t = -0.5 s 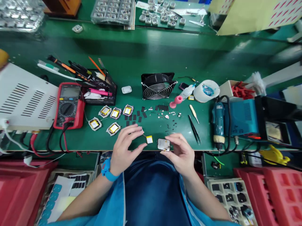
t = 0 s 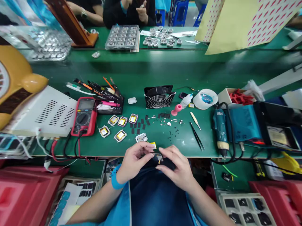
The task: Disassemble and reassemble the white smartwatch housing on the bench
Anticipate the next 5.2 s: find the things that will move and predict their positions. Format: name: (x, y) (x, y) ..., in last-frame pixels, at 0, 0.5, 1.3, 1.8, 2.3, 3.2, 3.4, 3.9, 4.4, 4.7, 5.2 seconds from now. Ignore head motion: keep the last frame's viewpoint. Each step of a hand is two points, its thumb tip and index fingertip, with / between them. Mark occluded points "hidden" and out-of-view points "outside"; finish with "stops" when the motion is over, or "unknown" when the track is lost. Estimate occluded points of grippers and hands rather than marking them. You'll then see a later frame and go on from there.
black smartwatch screen with silver back: (158, 157) (163, 157) (176, 155) (179, 157) (177, 155) (174, 151) (174, 152) (173, 159) (170, 163) stops
left hand: (154, 153)/(153, 148) (159, 155)/(163, 153) (170, 160)/(174, 149) (181, 169)/(174, 150) (180, 166)/(176, 147) (172, 155)/(177, 145) (172, 156)/(178, 146) (175, 164)/(178, 153) (173, 170)/(174, 157) (172, 169)/(175, 157) (169, 168)/(170, 157)
right hand: (158, 165)/(158, 150) (168, 157)/(169, 165) (185, 154)/(181, 163) (190, 157)/(183, 163) (185, 159)/(179, 165) (179, 157)/(179, 159) (180, 156)/(179, 158) (180, 163)/(179, 168) (175, 166)/(175, 171) (176, 165)/(175, 170) (189, 157)/(186, 161)

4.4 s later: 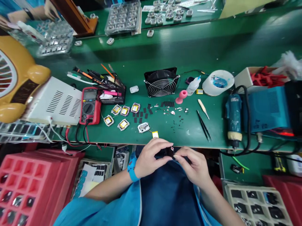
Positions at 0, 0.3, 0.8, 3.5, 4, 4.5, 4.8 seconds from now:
black smartwatch screen with silver back: (170, 151) (169, 151) (169, 151) hidden hidden (135, 129) (134, 133)
right hand: (176, 155)/(175, 160) (176, 154)/(175, 159) (190, 147)/(187, 151) (199, 135)/(196, 133) (191, 137)/(188, 138) (204, 144)/(196, 149) (185, 149)/(182, 155)

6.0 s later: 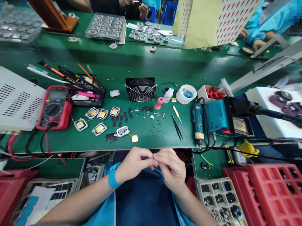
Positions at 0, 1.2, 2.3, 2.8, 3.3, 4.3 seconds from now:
left hand: (159, 162)/(156, 168) (157, 146)/(154, 151) (153, 116)/(150, 117) (148, 114)/(149, 116) (135, 107)/(130, 112) (98, 133)/(98, 138)
right hand: (160, 159)/(154, 159) (176, 151)/(174, 150) (173, 141)/(171, 143) (172, 140)/(169, 142) (170, 143)/(168, 143) (147, 115)/(148, 117)

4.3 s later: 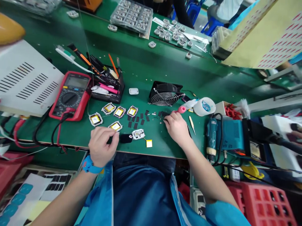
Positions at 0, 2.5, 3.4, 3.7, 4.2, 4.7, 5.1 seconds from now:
white smartwatch housing with wired battery: (138, 134) (144, 138) (146, 146) (146, 147) (148, 149) stops
black tweezers: (189, 131) (189, 131) (191, 135) (195, 136) (182, 159) (170, 160) (170, 159)
left hand: (117, 132)/(117, 138) (146, 143)/(151, 134) (146, 151)/(143, 151) (148, 152)/(143, 153) (148, 154)/(148, 149) (148, 154)/(151, 149) (148, 155)/(151, 150)

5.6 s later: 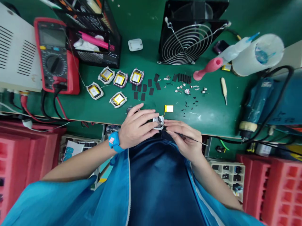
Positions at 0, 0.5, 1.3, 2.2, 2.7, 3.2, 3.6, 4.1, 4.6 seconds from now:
black tweezers: (186, 137) (183, 140) (183, 136) (183, 136) (183, 135) (183, 136) (184, 137) (209, 129) (211, 143)
left hand: (158, 129)/(159, 126) (157, 128)/(160, 126) (158, 127)/(153, 128) (157, 125)/(150, 128) (158, 124)/(150, 129) (157, 125)/(150, 130) (157, 126)/(150, 129) (159, 126)/(165, 121) (177, 135)/(176, 139)
right hand: (168, 132)/(165, 132) (165, 135)/(161, 135) (166, 129)/(162, 126) (165, 128)/(162, 120) (165, 129)/(163, 121) (165, 128)/(163, 120) (166, 128)/(161, 124) (199, 130)/(200, 127) (200, 149)/(203, 146)

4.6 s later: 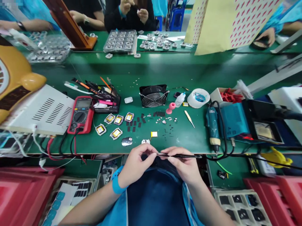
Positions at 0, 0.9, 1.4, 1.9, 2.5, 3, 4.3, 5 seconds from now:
black tweezers: (179, 156) (178, 154) (203, 132) (185, 135) (194, 135) stops
left hand: (155, 152)/(156, 156) (150, 148)/(149, 153) unknown
right hand: (169, 159)/(169, 156) (171, 153)/(170, 149) (217, 132)/(195, 135) (186, 135)/(185, 137) (175, 143)/(180, 150) (154, 133)/(153, 134) (167, 147)/(171, 151) (168, 145)/(171, 151)

